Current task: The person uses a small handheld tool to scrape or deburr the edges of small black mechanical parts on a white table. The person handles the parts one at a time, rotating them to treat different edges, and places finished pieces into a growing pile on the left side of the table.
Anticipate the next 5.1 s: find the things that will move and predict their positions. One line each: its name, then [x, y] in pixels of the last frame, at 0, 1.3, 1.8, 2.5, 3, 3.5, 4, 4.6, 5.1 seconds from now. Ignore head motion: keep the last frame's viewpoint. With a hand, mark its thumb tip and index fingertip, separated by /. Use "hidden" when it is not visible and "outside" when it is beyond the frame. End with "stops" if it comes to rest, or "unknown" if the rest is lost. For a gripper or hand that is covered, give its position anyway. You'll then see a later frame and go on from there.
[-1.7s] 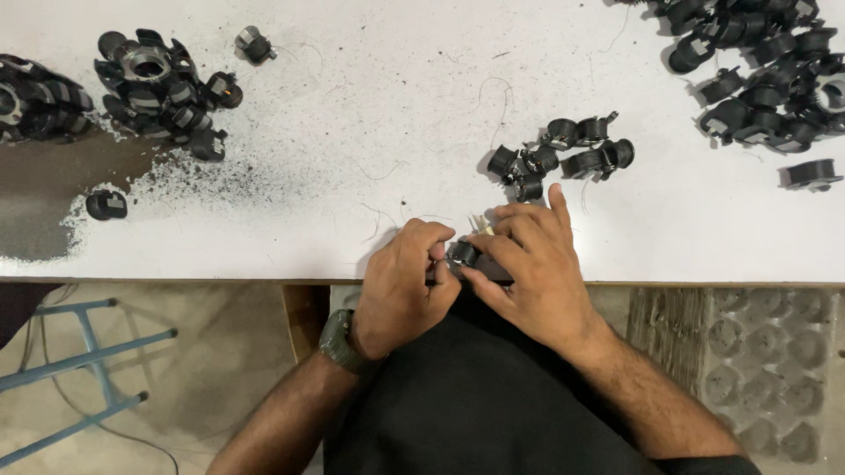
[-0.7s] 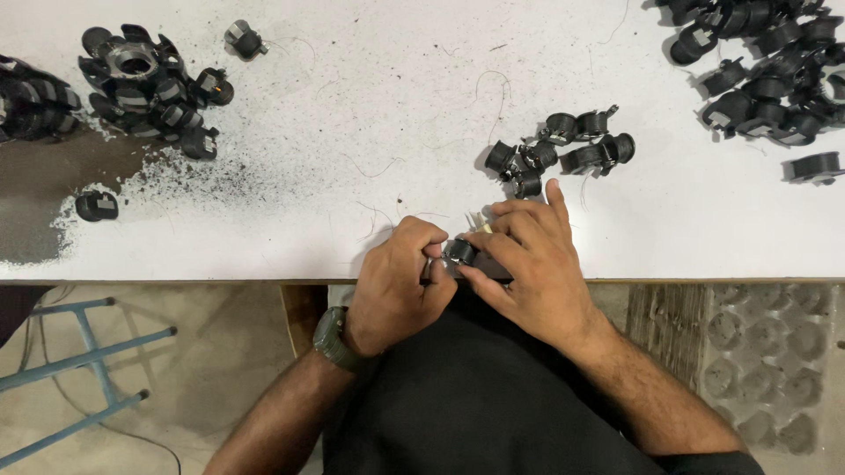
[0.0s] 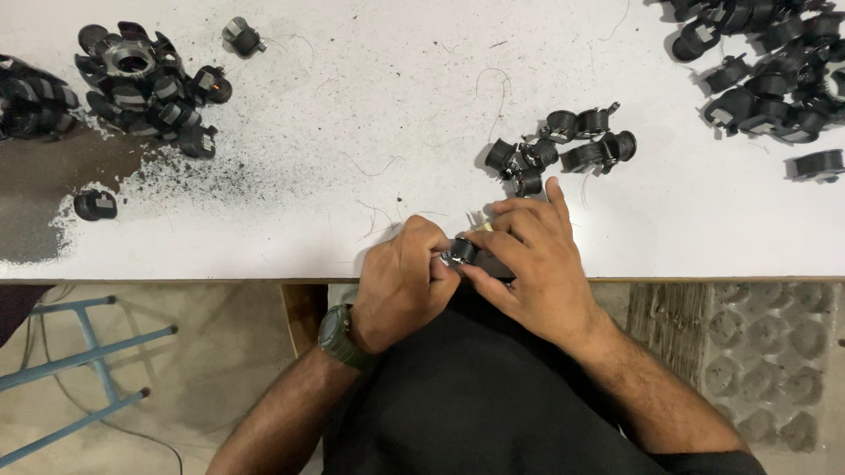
small blade with taped handle: [481, 223] [496, 275] [494, 276] [495, 276] [494, 276] [522, 270] [736, 172] [548, 185] [192, 2]
black coil bobbin: [461, 251] [470, 244] [472, 245] [474, 245] [474, 246] [481, 232] hidden hidden hidden
bunch of black coil bobbins: [560, 149] [560, 149] [560, 149] [560, 149] [560, 149] [560, 149] [647, 115] hidden hidden
black coil bobbin: [242, 37] [242, 37] [242, 37] [242, 37] [242, 37] [242, 37] [242, 37] [242, 37] [225, 32]
left hand: [435, 253]/[437, 242] [471, 264]/[472, 227] [470, 264]/[472, 227] [472, 262]/[473, 225] [470, 267]/[473, 228] [479, 256]/[479, 219] [659, 147]/[680, 69] [342, 257]/[325, 210] [244, 131]/[176, 122]
right hand: [465, 271]/[470, 239] [492, 281]/[497, 272] [489, 280]/[492, 271] [494, 283]/[497, 275] [494, 285]/[494, 273] [524, 274]/[533, 265] [730, 188]/[765, 177] [551, 192]/[546, 184] outside

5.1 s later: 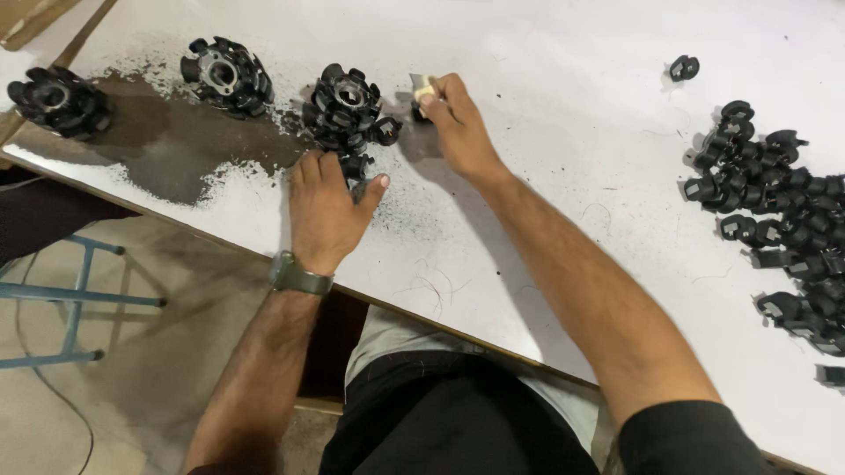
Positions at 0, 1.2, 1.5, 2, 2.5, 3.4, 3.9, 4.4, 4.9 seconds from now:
small blade with taped handle: [422, 90] [629, 366] [620, 340] [550, 316] [556, 324] [538, 367] [527, 366] [528, 355] [559, 325]
black coil bobbin: [354, 168] [537, 294] [536, 291] [524, 335] [529, 335] [536, 339] [530, 336] [529, 336] [540, 337]
black coil bobbin: [421, 111] [595, 294] stops
left hand: [390, 177]/[343, 151] [430, 352]/[418, 317] [521, 315]/[539, 281] [507, 346]/[519, 316] [508, 353]/[514, 339] [517, 353]/[520, 348] [511, 348]/[510, 344] [506, 346]/[508, 340] [522, 337]/[523, 329]
right hand: [400, 60]/[407, 79] [630, 376]/[633, 371] [614, 357]/[616, 349] [518, 361]/[539, 325] [522, 357]/[548, 338] [528, 372]/[539, 364] [524, 379]/[532, 371] [529, 371]/[527, 362] [521, 353]/[542, 327]

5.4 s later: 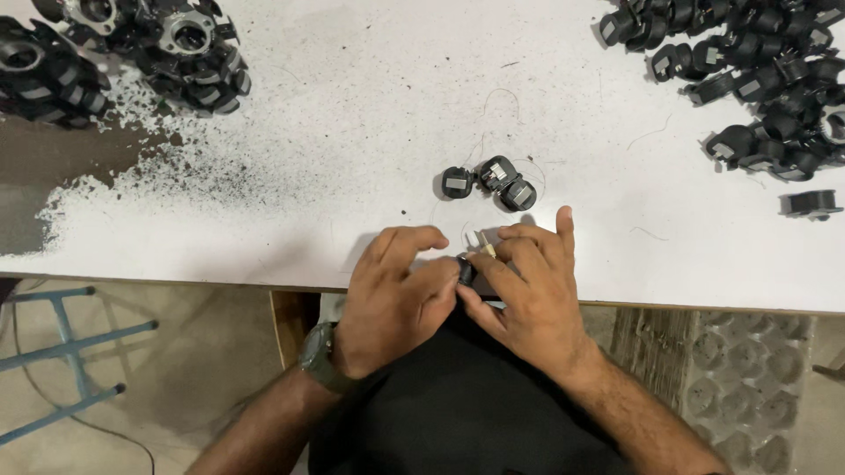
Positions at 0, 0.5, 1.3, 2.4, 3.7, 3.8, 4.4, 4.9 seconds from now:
small blade with taped handle: [486, 245] [482, 297] [513, 274] [491, 240] [486, 297] [486, 297] [478, 299] [511, 267]
black coil bobbin: [465, 270] [461, 261] [502, 254] [681, 153] stops
black coil bobbin: [516, 194] [516, 194] [516, 194] [468, 266] [473, 273] [473, 275] [468, 273] [466, 269]
left hand: [451, 284]/[448, 270] [444, 278]/[434, 276] [477, 269]/[471, 257] [445, 298]/[454, 267] [465, 296]/[462, 291] [461, 294]/[460, 289] [453, 290]/[452, 288] [449, 287]/[446, 254]
right hand: [461, 291]/[471, 257] [478, 302]/[486, 292] [514, 288]/[514, 277] [466, 285]/[484, 257] [481, 306]/[487, 302] [482, 307]/[488, 303] [480, 307]/[479, 306] [491, 301]/[495, 278]

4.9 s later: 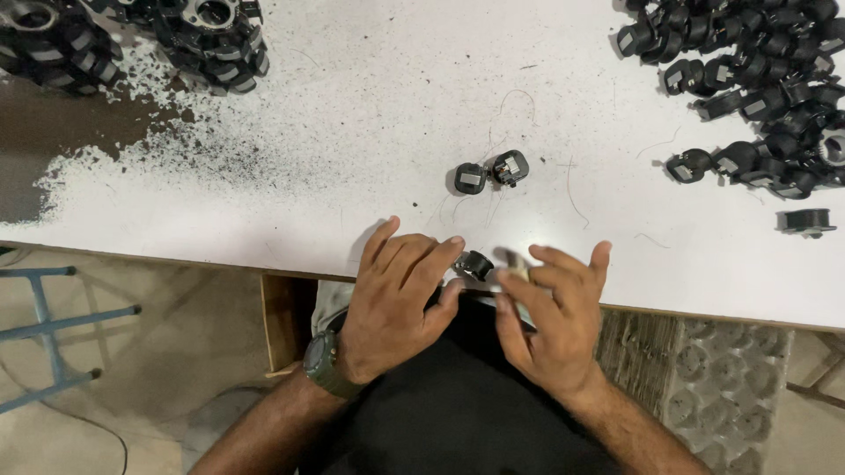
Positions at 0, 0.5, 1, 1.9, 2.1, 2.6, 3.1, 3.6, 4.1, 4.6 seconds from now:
small blade with taped handle: [516, 267] [500, 250] [499, 249] [535, 264] [571, 237] [479, 216] [497, 236] [504, 239] [491, 295] [482, 294]
black coil bobbin: [474, 265] [472, 266] [470, 269] [524, 235] [571, 203] stops
black coil bobbin: [469, 178] [469, 178] [469, 178] [469, 178] [471, 183] [452, 251] [468, 257] stops
left hand: [454, 283]/[454, 251] [450, 281]/[451, 274] [446, 278]/[439, 274] [480, 228]/[454, 203] [487, 195]/[467, 173] [431, 253]/[450, 231] [457, 289]/[460, 271] [436, 332]/[415, 296] [450, 277]/[448, 269] [455, 277]/[455, 274]
right hand: [494, 299]/[501, 277] [467, 286]/[485, 259] [471, 293]/[486, 262] [523, 262]/[533, 251] [562, 260]/[557, 247] [461, 273]/[465, 234] [470, 279]/[489, 254] [483, 278]/[493, 257] [477, 289]/[484, 278] [473, 294]/[477, 284]

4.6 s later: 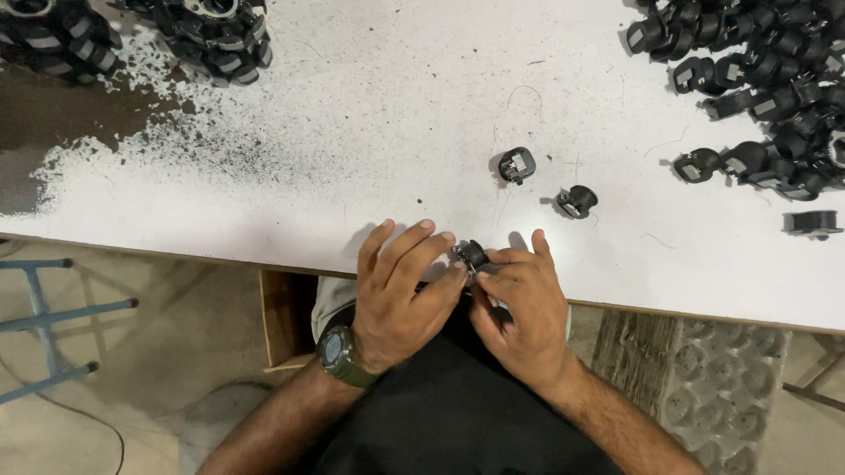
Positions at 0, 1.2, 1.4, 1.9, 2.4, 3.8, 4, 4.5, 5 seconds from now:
small blade with taped handle: [486, 292] [511, 251] [502, 235] [491, 241] [485, 244] [600, 228] [609, 231] [523, 243] [514, 301]
black coil bobbin: [576, 201] [576, 201] [576, 201] [576, 201] [576, 201] [597, 168] [639, 118] stops
black coil bobbin: [471, 255] [470, 252] [465, 255] [463, 263] [463, 268] [599, 203] [610, 197] stops
black coil bobbin: [516, 165] [516, 165] [516, 165] [516, 165] [516, 165] [514, 161] [528, 182] [502, 263] [494, 261]
left hand: [459, 275]/[459, 271] [450, 271]/[445, 235] [441, 269]/[442, 259] [442, 278]/[443, 266] [447, 277]/[445, 262] [523, 178]/[472, 175] [524, 195]/[520, 160] [477, 285]/[489, 265] [477, 284]/[473, 272]
right hand: [476, 291]/[481, 282] [491, 279]/[493, 259] [474, 274]/[480, 243] [465, 283]/[475, 254] [463, 288]/[473, 259] [591, 236]/[599, 218] [597, 245]/[591, 230] [497, 284]/[514, 257] [510, 308]/[523, 296]

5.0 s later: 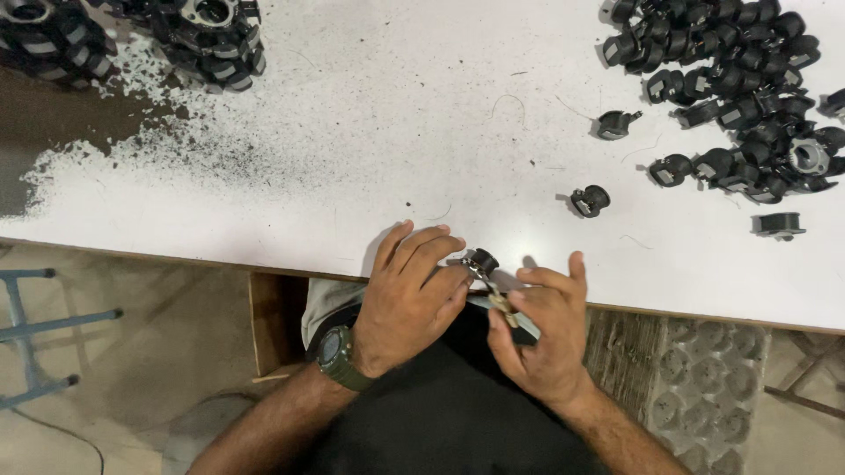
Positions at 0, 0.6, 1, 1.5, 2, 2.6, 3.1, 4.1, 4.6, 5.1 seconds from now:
small blade with taped handle: [500, 302] [487, 293] [488, 300] [481, 296] [534, 256] [502, 244] [496, 247] [483, 300] [475, 289] [476, 277]
black coil bobbin: [481, 263] [475, 263] [474, 266] [472, 265] [469, 262] [469, 261] [465, 269] [464, 262] [464, 261] [490, 244]
left hand: [464, 286]/[461, 274] [460, 286]/[459, 281] [459, 279]/[453, 279] [457, 282]/[458, 277] [445, 278]/[441, 253] [452, 278]/[455, 275] [442, 278]/[437, 276] [448, 281]/[439, 274] [447, 282]/[438, 277] [386, 241]/[385, 240]
right hand: [496, 309]/[509, 297] [481, 297]/[486, 286] [481, 300]/[487, 292] [481, 298]/[483, 297] [508, 281]/[511, 255] [468, 279]/[485, 256] [470, 288]/[485, 263] [472, 298]/[475, 289] [475, 293]/[474, 286] [487, 282]/[483, 266]

